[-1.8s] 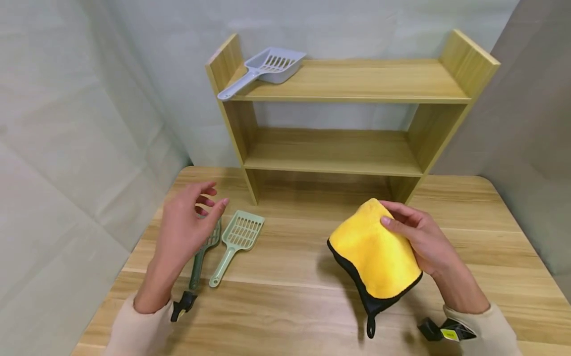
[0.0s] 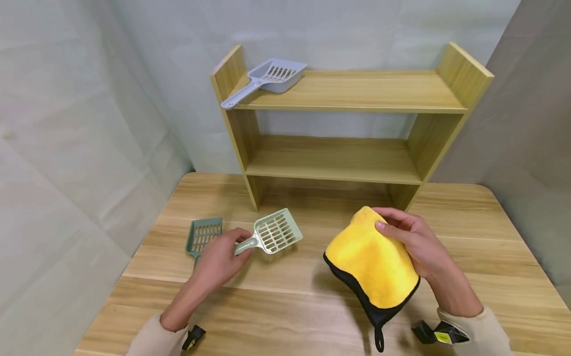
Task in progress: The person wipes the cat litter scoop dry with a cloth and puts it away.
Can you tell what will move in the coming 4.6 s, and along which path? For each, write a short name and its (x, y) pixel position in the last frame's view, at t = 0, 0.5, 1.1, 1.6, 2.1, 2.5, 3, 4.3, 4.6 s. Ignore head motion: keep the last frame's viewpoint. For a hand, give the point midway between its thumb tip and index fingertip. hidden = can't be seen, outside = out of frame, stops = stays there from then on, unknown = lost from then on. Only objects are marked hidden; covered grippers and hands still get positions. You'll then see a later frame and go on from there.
light green litter scoop: (272, 234) (311, 226) (329, 225) (329, 228) (328, 231) (328, 225) (328, 227) stops
yellow and black cloth: (372, 265) (370, 264) (369, 253) (362, 257) (359, 260) (362, 253) (364, 255) (368, 258) (365, 261)
left hand: (241, 245) (282, 232) (308, 230) (313, 234) (315, 236) (308, 232) stops
right hand: (363, 220) (357, 220) (350, 210) (338, 218) (338, 223) (348, 218) (346, 219) (353, 222) (346, 227)

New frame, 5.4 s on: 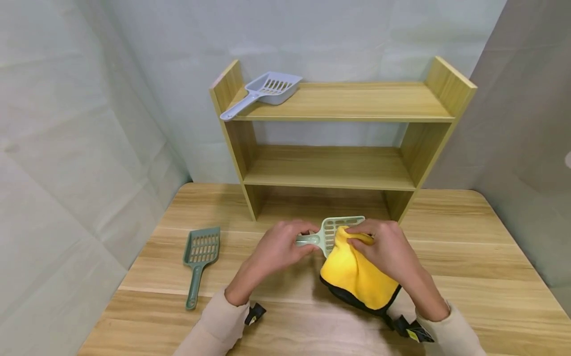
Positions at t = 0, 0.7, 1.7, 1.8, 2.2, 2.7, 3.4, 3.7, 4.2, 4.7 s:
light green litter scoop: (330, 235) (330, 234) (328, 228) (326, 227) (320, 218) (323, 215) (336, 222) (338, 221) (342, 220) (326, 215)
yellow and black cloth: (360, 271) (360, 271) (370, 264) (372, 262) (381, 252) (383, 246) (369, 255) (361, 259) (357, 259) (371, 246)
left hand: (310, 242) (309, 240) (302, 234) (299, 232) (291, 225) (292, 223) (302, 229) (304, 228) (306, 227) (294, 224)
right hand: (339, 238) (338, 238) (351, 231) (354, 228) (369, 217) (373, 210) (357, 207) (355, 209) (353, 211) (367, 203)

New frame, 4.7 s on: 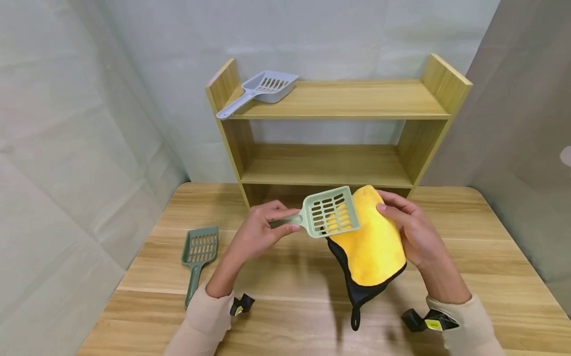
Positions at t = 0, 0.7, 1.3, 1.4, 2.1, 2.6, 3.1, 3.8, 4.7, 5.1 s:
light green litter scoop: (324, 214) (330, 218) (334, 220) (332, 220) (321, 212) (325, 207) (321, 208) (314, 211) (319, 232) (324, 234)
yellow and black cloth: (368, 243) (361, 251) (350, 261) (351, 261) (360, 256) (341, 258) (352, 259) (365, 252) (365, 245) (356, 251)
left hand: (291, 222) (296, 225) (299, 227) (298, 227) (288, 219) (292, 218) (288, 216) (281, 218) (284, 233) (290, 234)
right hand: (364, 201) (353, 205) (344, 213) (344, 213) (351, 209) (337, 221) (344, 215) (359, 209) (355, 208) (346, 212)

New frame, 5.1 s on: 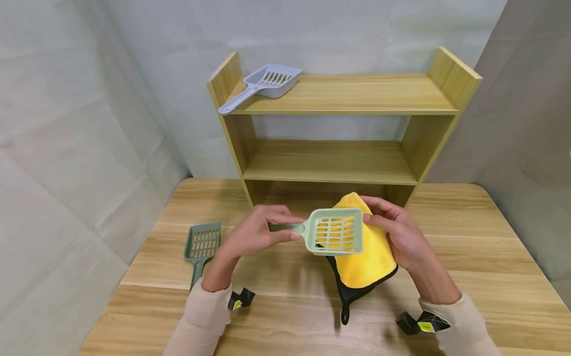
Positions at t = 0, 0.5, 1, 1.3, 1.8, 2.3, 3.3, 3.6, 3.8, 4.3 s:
light green litter scoop: (327, 231) (338, 234) (328, 234) (322, 234) (328, 233) (339, 234) (323, 231) (332, 231) (335, 233) (318, 223)
yellow and black cloth: (360, 248) (350, 256) (357, 253) (361, 250) (359, 251) (352, 256) (366, 250) (360, 253) (357, 255) (367, 250)

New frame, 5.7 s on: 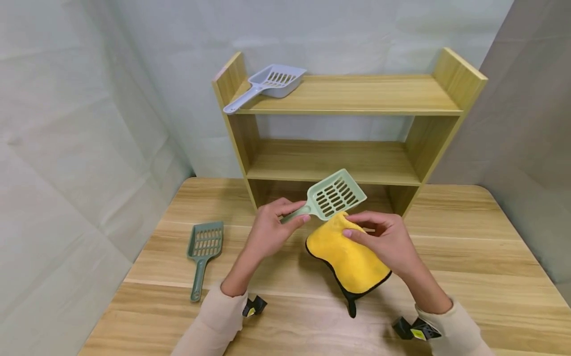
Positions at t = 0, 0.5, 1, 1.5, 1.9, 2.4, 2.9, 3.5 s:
light green litter scoop: (329, 198) (320, 201) (316, 202) (326, 199) (330, 198) (320, 201) (312, 200) (303, 195)
yellow and black cloth: (350, 255) (357, 251) (359, 249) (351, 254) (349, 255) (355, 252) (361, 246) (364, 246)
left hand: (298, 211) (288, 212) (284, 212) (295, 212) (298, 210) (288, 213) (279, 213) (271, 210)
right hand: (336, 229) (346, 221) (350, 219) (340, 224) (338, 226) (345, 223) (355, 215) (359, 205)

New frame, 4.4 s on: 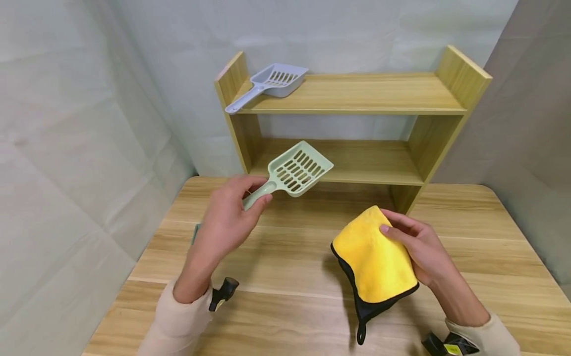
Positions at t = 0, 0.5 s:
light green litter scoop: (294, 173) (295, 147)
left hand: (260, 192) (254, 167)

